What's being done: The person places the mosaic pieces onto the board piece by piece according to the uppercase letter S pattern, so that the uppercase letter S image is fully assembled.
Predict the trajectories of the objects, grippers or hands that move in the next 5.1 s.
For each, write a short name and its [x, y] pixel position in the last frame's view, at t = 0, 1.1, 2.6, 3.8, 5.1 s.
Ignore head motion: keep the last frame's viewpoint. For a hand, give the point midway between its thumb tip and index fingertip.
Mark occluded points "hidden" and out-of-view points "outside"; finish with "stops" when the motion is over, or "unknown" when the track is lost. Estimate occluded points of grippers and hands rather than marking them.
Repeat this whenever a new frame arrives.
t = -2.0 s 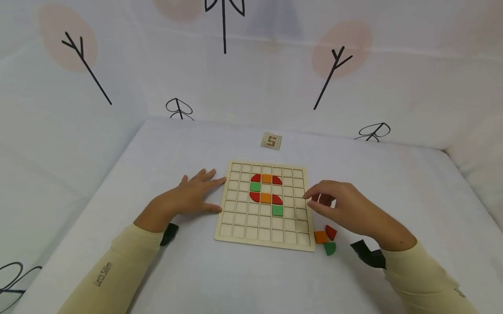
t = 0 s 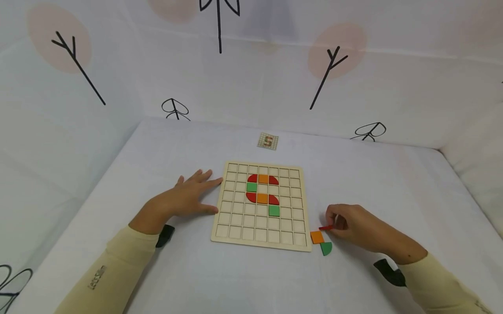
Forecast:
red quarter-circle mosaic piece: [327, 228] [278, 215] [271, 224] stops
right hand: [336, 232] [288, 221] [279, 230] [280, 226] [321, 230]

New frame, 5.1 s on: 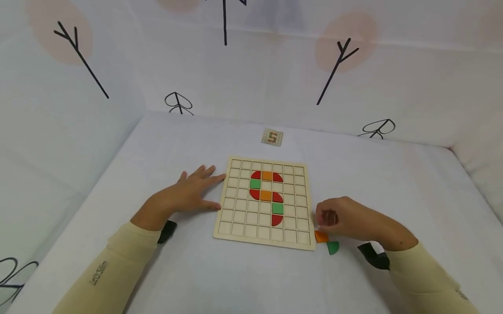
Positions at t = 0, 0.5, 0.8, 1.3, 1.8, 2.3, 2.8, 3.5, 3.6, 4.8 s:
orange square mosaic piece: [321, 236] [321, 235] [321, 235] [321, 234] [321, 233] [322, 231] [320, 228] [313, 215] [311, 213] [268, 215]
right hand: [326, 230] [327, 238] [327, 240] [327, 239] [327, 238] [327, 235] [327, 232] [319, 220] [317, 218] [273, 219]

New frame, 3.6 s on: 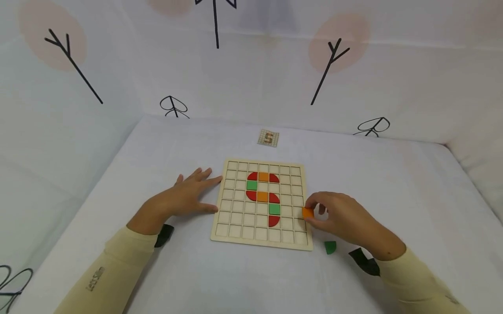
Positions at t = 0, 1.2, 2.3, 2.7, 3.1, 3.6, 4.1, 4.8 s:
orange square mosaic piece: [307, 213] [265, 215] [264, 219] stops
right hand: [314, 218] [269, 220] [269, 224] [269, 224] [268, 223] [267, 223] [267, 223] [289, 204]

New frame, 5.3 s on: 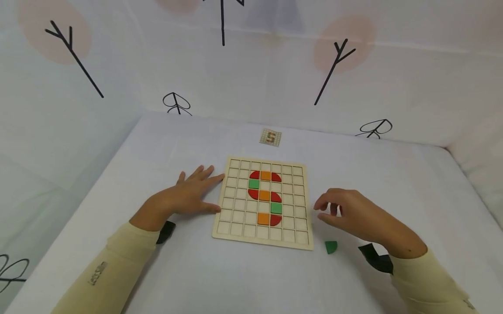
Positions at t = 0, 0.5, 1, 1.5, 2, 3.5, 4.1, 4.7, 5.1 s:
green quarter-circle mosaic piece: [331, 247] [331, 247] [331, 246] [328, 239] [323, 235] [255, 209] [248, 211] [247, 212] [248, 208]
right hand: [324, 216] [334, 241] [335, 248] [332, 243] [329, 238] [258, 213] [250, 216] [252, 216] [252, 210]

